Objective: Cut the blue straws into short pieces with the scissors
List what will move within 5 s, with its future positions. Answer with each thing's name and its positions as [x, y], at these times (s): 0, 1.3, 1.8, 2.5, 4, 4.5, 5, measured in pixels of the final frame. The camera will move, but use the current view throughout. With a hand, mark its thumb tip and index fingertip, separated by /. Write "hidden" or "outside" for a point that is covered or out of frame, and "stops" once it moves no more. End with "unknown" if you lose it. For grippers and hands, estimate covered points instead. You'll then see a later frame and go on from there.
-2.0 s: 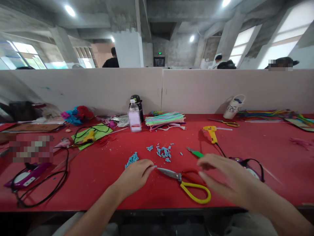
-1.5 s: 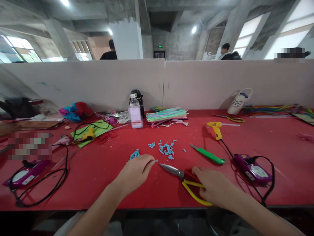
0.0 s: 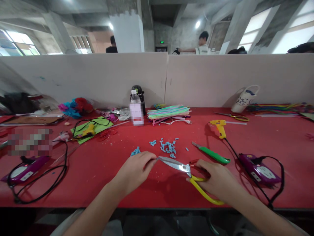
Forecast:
right hand: [196, 177]/[193, 170] [194, 177]/[199, 176] [195, 177]/[196, 174] [192, 175]/[200, 175] [193, 177]/[202, 178] stops

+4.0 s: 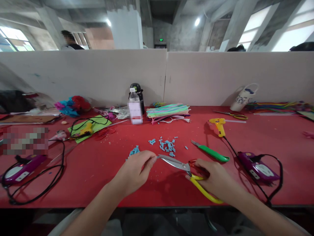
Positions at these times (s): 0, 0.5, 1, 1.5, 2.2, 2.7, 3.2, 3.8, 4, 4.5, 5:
scissors with yellow and red handles: [189, 169] [189, 169] [189, 170] [188, 170] [190, 172] [189, 169] [190, 169] [196, 168] stops
right hand: [192, 176]/[201, 176] [190, 175]/[202, 177] [193, 176]/[200, 178] [194, 176]/[198, 179] [197, 180]/[201, 181] [192, 176]/[199, 179] [197, 177]/[203, 179] [198, 178]/[210, 177] [198, 178]/[210, 178] [203, 178]/[207, 178] [198, 177]/[209, 176]

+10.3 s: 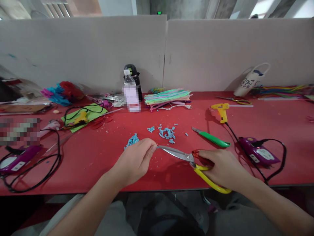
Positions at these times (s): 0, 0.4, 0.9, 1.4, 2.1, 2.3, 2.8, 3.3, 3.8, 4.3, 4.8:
right hand: [202, 165]/[205, 166] [202, 165]/[205, 166] [195, 166]/[207, 166] [198, 165]/[207, 167] [196, 164]/[206, 166] [195, 163]/[209, 166] [196, 165]/[207, 167] [198, 166]/[208, 167] [196, 165]/[208, 166] [195, 165]/[208, 167] [201, 167]/[209, 167]

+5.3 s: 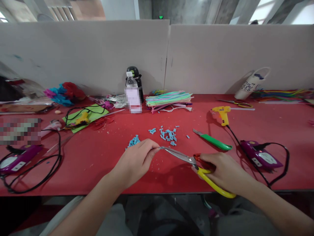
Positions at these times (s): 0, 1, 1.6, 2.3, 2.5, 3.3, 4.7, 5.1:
short blue straw piece: [162, 147] [150, 148] hidden hidden hidden hidden hidden hidden
short blue straw piece: hidden hidden hidden hidden hidden [149, 130] [157, 144] [158, 146]
left hand: [155, 150]/[156, 152] [134, 143]/[141, 141] [149, 146]/[150, 150] [148, 133]/[151, 132] [148, 134]/[150, 133] [147, 130]/[148, 131] [155, 145]/[154, 147] [155, 148]/[155, 151]
right hand: [203, 169]/[211, 171] [200, 165]/[208, 168] [203, 165]/[207, 167] [203, 164]/[204, 165] [203, 164]/[205, 165] [202, 164]/[204, 165] [200, 166]/[212, 168] [204, 167]/[211, 167]

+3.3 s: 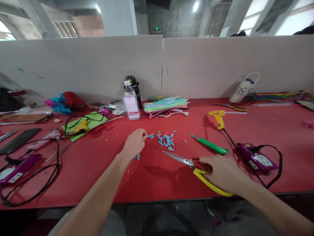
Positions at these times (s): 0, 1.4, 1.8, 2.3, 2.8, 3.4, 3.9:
short blue straw piece: [148, 136] [154, 150] [156, 152] [157, 153] [158, 155] stops
left hand: [145, 136]/[146, 137] [152, 151]/[152, 154] [153, 154]/[153, 158] [152, 155]/[154, 156] [152, 157]/[155, 157] stops
right hand: [200, 169]/[203, 170] [198, 171]/[209, 172] [202, 172]/[209, 172] [202, 171]/[210, 173] [201, 175]/[208, 175] stops

